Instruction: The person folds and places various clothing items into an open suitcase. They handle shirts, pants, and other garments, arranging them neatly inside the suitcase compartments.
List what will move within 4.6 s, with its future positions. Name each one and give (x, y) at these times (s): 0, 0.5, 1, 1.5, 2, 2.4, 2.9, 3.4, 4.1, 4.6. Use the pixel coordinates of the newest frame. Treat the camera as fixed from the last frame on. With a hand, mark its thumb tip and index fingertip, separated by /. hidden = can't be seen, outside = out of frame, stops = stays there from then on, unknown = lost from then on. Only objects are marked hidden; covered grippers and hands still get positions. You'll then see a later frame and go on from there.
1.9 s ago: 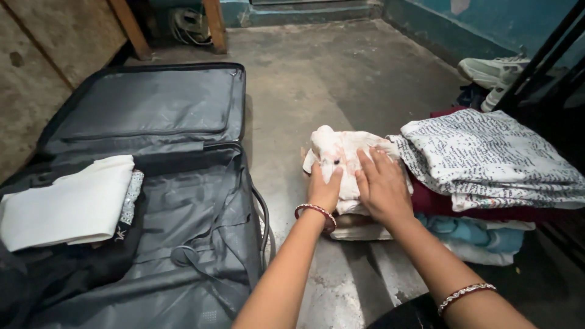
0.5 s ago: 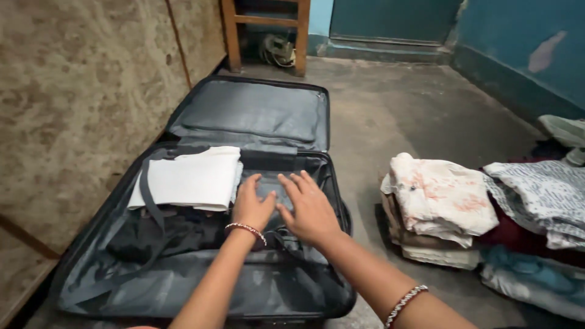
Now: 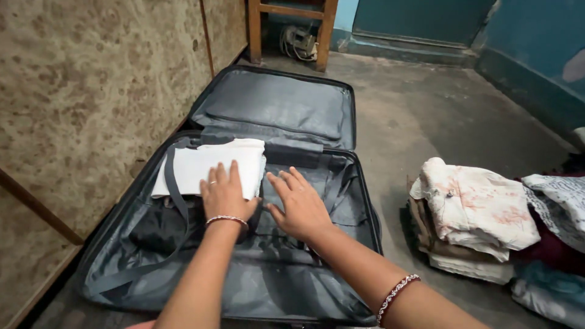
plain white folded garment: (210, 168) (215, 169) (286, 184) (329, 171) (313, 183) (341, 199) (379, 197) (466, 185) (464, 187) (474, 199)
left hand: (255, 198)/(233, 162) (242, 183)/(241, 172) (300, 203)/(304, 187) (279, 181)/(314, 215) (299, 179)/(298, 166) (317, 185)/(327, 181) (368, 189)/(362, 172) (447, 221)/(448, 182) (441, 219)/(436, 181) (364, 199)/(365, 166)
right hand: (269, 207)/(271, 173) (280, 189)/(286, 178) (305, 180)/(298, 190) (326, 172)/(321, 165) (379, 193)/(349, 200) (392, 180)/(362, 197) (424, 206)/(407, 179) (498, 214)/(497, 186) (460, 205)/(479, 183) (368, 192)/(383, 163)

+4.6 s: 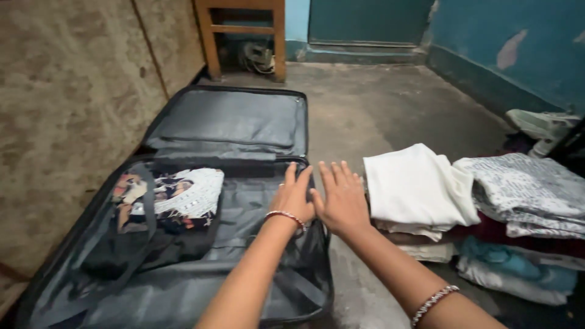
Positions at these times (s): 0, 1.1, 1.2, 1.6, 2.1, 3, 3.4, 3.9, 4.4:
navy floral top with white lace: (169, 198) (169, 198) (169, 198) (186, 189) (238, 195) (236, 206) (267, 218) (289, 208) (358, 177)
left hand: (312, 199)/(310, 166) (202, 223)/(186, 185) (196, 214)/(186, 189) (203, 209)/(202, 187) (224, 205)/(219, 212) (222, 199)/(225, 192) (246, 213)/(250, 205) (270, 199)/(267, 192) (334, 165)/(326, 155)
right hand: (312, 192)/(324, 162) (209, 226)/(207, 193) (212, 222)/(212, 190) (235, 189)/(249, 174) (256, 208)/(282, 186) (264, 175)/(253, 189) (282, 190)/(275, 200) (310, 207)/(310, 155) (385, 178)/(385, 128)

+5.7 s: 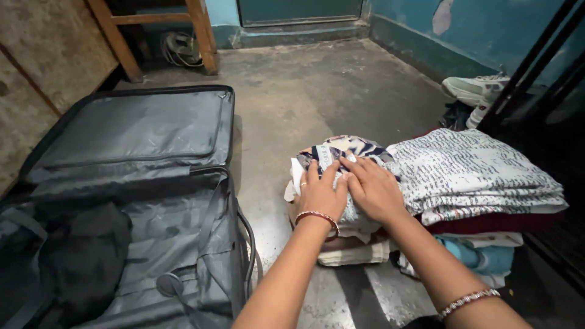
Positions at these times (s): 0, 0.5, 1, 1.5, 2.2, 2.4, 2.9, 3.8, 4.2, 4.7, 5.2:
navy floral top with white lace: (346, 163) (344, 159) (348, 189) stops
black folded garment: (64, 263) (64, 263) (64, 263) (64, 263) (64, 263) (64, 263) (78, 269) (147, 253) (166, 254) (166, 254) (171, 257)
left hand: (346, 179)/(337, 163) (343, 186)/(335, 163) (293, 210)/(279, 178) (196, 241)/(183, 213) (121, 293)/(117, 255) (113, 305)/(116, 262) (116, 282)/(114, 257) (172, 265)/(171, 256) (146, 270)/(109, 253) (145, 278)/(95, 281) (147, 280)/(113, 282)
right hand: (349, 176)/(344, 158) (347, 178)/(350, 157) (306, 200)/(313, 164) (206, 259)/(200, 221) (136, 307)/(123, 270) (130, 310)/(116, 275) (136, 310)/(126, 276) (174, 248)/(177, 256) (180, 259)/(195, 256) (164, 273)/(180, 254) (187, 272)/(198, 250)

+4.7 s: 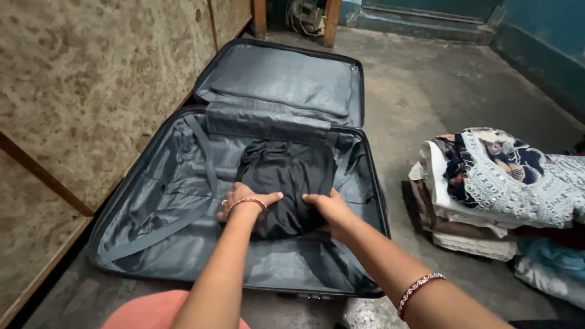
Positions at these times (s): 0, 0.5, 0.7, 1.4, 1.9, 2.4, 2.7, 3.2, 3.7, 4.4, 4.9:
black folded garment: (286, 186) (288, 190) (291, 192) (317, 185) (354, 174) (367, 208) (363, 217) (374, 221) (431, 160) (526, 171) (517, 170)
left hand: (282, 197)/(236, 188) (280, 200)/(244, 194) (280, 200)/(249, 194) (295, 195)/(278, 182) (322, 175)/(297, 156) (336, 192)/(309, 191) (334, 195)/(323, 211) (348, 214)/(344, 221) (394, 158)/(382, 145) (481, 155)/(472, 118) (479, 173)/(468, 140)
right hand: (304, 196)/(310, 188) (316, 203)/(321, 190) (320, 203)/(322, 186) (345, 197)/(345, 168) (385, 185)/(395, 151) (407, 193)/(397, 190) (399, 194)/(392, 200) (395, 229)/(393, 204) (444, 171)/(454, 127) (545, 179)/outside (498, 183)/(520, 157)

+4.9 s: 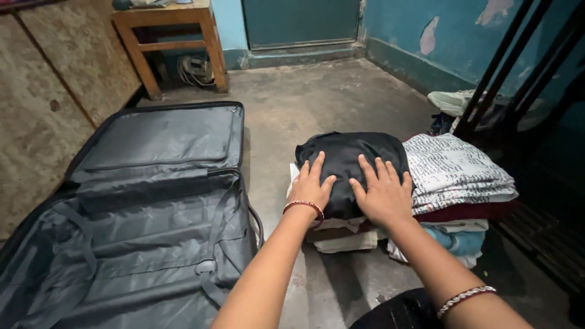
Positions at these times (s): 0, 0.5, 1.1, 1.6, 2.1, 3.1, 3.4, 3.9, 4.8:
teal suitcase with gray lining: (142, 221) (142, 221) (142, 221) (142, 221) (142, 221) (142, 221) (142, 221) (142, 236) (135, 239)
left hand: (335, 178)/(322, 152) (279, 207)/(261, 186) (238, 244)/(229, 232) (216, 261)/(205, 248) (197, 300)/(206, 279) (222, 271)/(217, 255) (218, 268)/(217, 255) (222, 292)/(218, 273) (176, 247)/(164, 274)
right hand: (352, 182)/(364, 155) (290, 206)/(286, 177) (249, 253)/(244, 236) (258, 249)/(262, 222) (257, 251)/(252, 225) (215, 292)/(222, 275) (201, 307)/(205, 287) outside/(223, 320) (201, 304)/(209, 288)

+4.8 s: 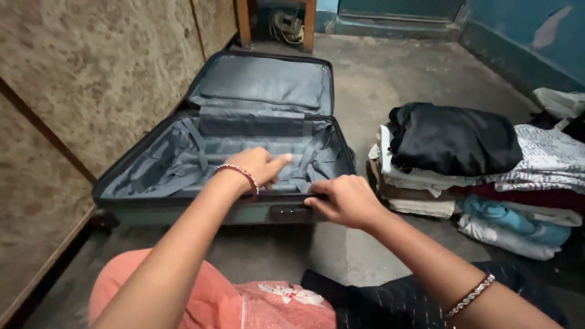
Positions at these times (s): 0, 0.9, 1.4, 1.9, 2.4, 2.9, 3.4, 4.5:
teal suitcase with gray lining: (242, 151) (230, 129) (230, 111) (241, 100) (234, 116) (225, 135) (227, 149) (242, 168)
left hand: (288, 159)/(268, 180) (309, 116)/(284, 135) (307, 86)/(283, 106) (340, 57)/(309, 83) (305, 78)/(284, 102) (316, 114)/(301, 125) (319, 143)/(302, 148) (314, 170)/(303, 166)
right hand: (308, 203)/(312, 195) (322, 150)/(329, 143) (336, 126)/(346, 132) (369, 101)/(384, 111) (338, 98)/(364, 121) (315, 127)/(337, 145) (311, 173)/(342, 185) (320, 273)/(339, 279)

